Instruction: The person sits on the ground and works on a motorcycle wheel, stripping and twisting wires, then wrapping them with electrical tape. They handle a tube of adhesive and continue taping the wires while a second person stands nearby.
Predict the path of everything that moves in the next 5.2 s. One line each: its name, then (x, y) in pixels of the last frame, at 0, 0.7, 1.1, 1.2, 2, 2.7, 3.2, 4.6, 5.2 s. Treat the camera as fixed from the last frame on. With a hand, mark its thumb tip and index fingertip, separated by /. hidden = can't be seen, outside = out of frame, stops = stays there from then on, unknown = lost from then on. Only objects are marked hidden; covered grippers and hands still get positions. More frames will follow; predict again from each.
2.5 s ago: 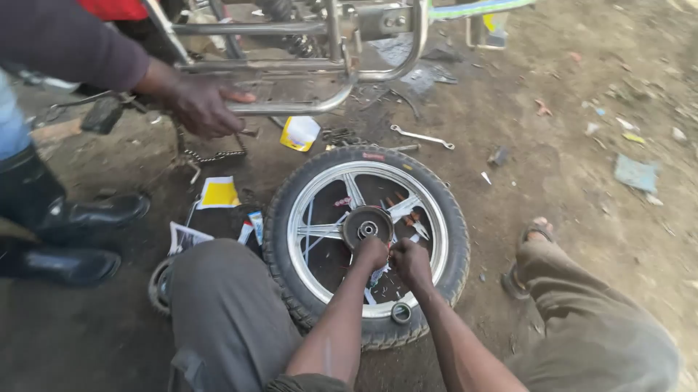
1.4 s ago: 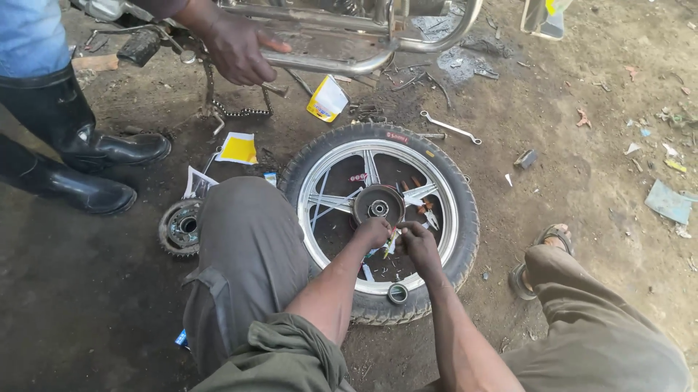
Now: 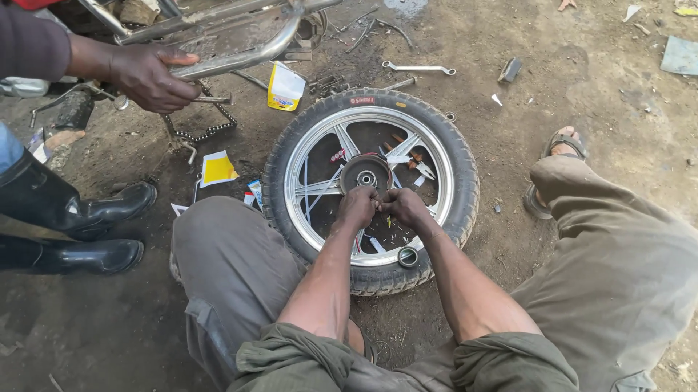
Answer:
green LED module with colored wires: (381, 207) (380, 211) (380, 211) (380, 212) (376, 222) (381, 217) (390, 221) (374, 223) (373, 224)

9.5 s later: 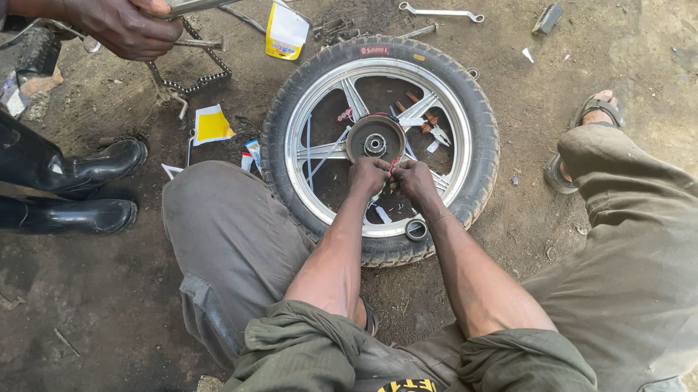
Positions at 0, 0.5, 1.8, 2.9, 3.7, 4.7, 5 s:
black electrical tape roll: (416, 230) (416, 230) (416, 230) (416, 230) (416, 230) (403, 182) (396, 180)
green LED module with colored wires: (380, 194) (383, 197) (390, 180) (379, 203) (388, 198) (391, 236) (405, 231)
left hand: (387, 175)/(391, 169) (386, 170)/(392, 171) (386, 172)/(389, 175) (385, 179)/(384, 183) (386, 186)/(386, 189) (390, 218)/(394, 220) (403, 212)/(400, 209)
right hand: (392, 172)/(391, 173) (397, 169)/(393, 170) (387, 170)/(388, 174) (394, 167)/(392, 175) (388, 178)/(389, 182) (399, 191)/(398, 183) (386, 181)/(386, 168)

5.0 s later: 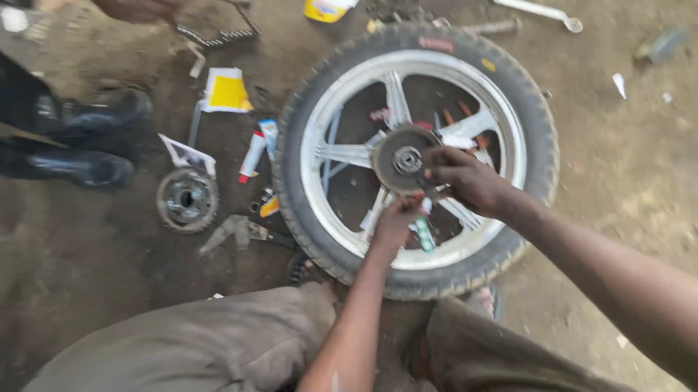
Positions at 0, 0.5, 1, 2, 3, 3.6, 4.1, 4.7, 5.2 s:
black electrical tape roll: (432, 181) (425, 176) (418, 177) (418, 182) (412, 173) (416, 174) (413, 167) (419, 162) (416, 158)
green LED module with colored wires: (423, 229) (412, 196) (421, 166) (420, 170) (405, 209) (421, 167) (424, 172) stops
left hand: (425, 208)/(422, 203) (410, 177)/(413, 170) (408, 176)/(420, 162) (411, 181)/(424, 174) (410, 176)/(418, 171) (411, 178)/(417, 173) (409, 172)/(422, 177) (415, 157)/(425, 171) (411, 156)/(422, 169)
right hand: (418, 177)/(419, 160) (429, 177)/(434, 176) (426, 185)/(428, 169) (420, 188)/(425, 186) (419, 195)/(425, 171) (421, 179)/(422, 168) (429, 183)/(426, 182) (429, 180)/(433, 179) (455, 161)/(441, 160)

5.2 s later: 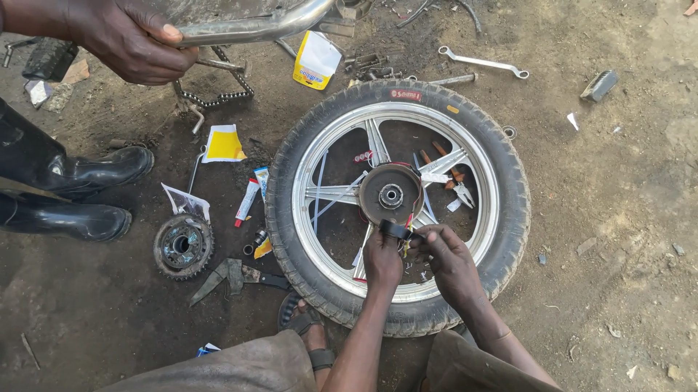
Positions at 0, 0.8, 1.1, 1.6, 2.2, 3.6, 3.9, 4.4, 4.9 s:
black electrical tape roll: (394, 230) (390, 232) (385, 233) (393, 238) (395, 249) hidden (474, 278) stops
green LED module with colored wires: (406, 242) (399, 254) (396, 271) (399, 263) hidden (400, 281) (398, 277) stops
left hand: (390, 227)/(402, 239) (392, 224)/(401, 238) (387, 216)/(398, 233) (403, 224)/(409, 241) (391, 255)/(394, 248) (405, 257)/(401, 245) (413, 251)/(414, 244) (408, 247)/(409, 250) (402, 254)/(399, 243)
right hand: (431, 234)/(418, 232) (419, 257)/(425, 236) (421, 258)/(423, 239) (404, 249)/(405, 256) (379, 312)/(376, 309) (436, 271)/(442, 266) (414, 248)/(414, 256) (416, 250)/(410, 253) (407, 252)/(407, 252)

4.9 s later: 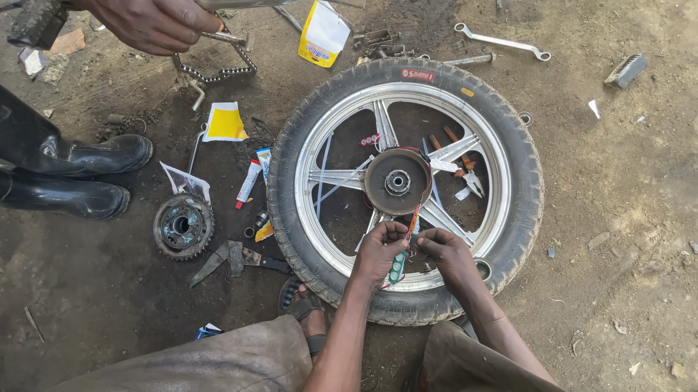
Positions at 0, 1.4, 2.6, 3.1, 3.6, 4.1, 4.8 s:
green LED module with colored wires: (399, 264) (402, 265) (413, 245) (406, 256) (404, 261) (404, 269) (408, 265)
left hand: (407, 241)/(404, 229) (407, 240)/(405, 236) (412, 242)/(413, 240) (411, 244)/(413, 237) (416, 244)/(414, 238) (422, 247)/(412, 245) (410, 241)/(413, 239)
right hand: (413, 240)/(413, 240) (410, 238)/(409, 240) (413, 242)/(415, 248) (416, 241)/(416, 245) (428, 239)/(425, 236) (410, 243)/(414, 244) (418, 246)/(411, 237)

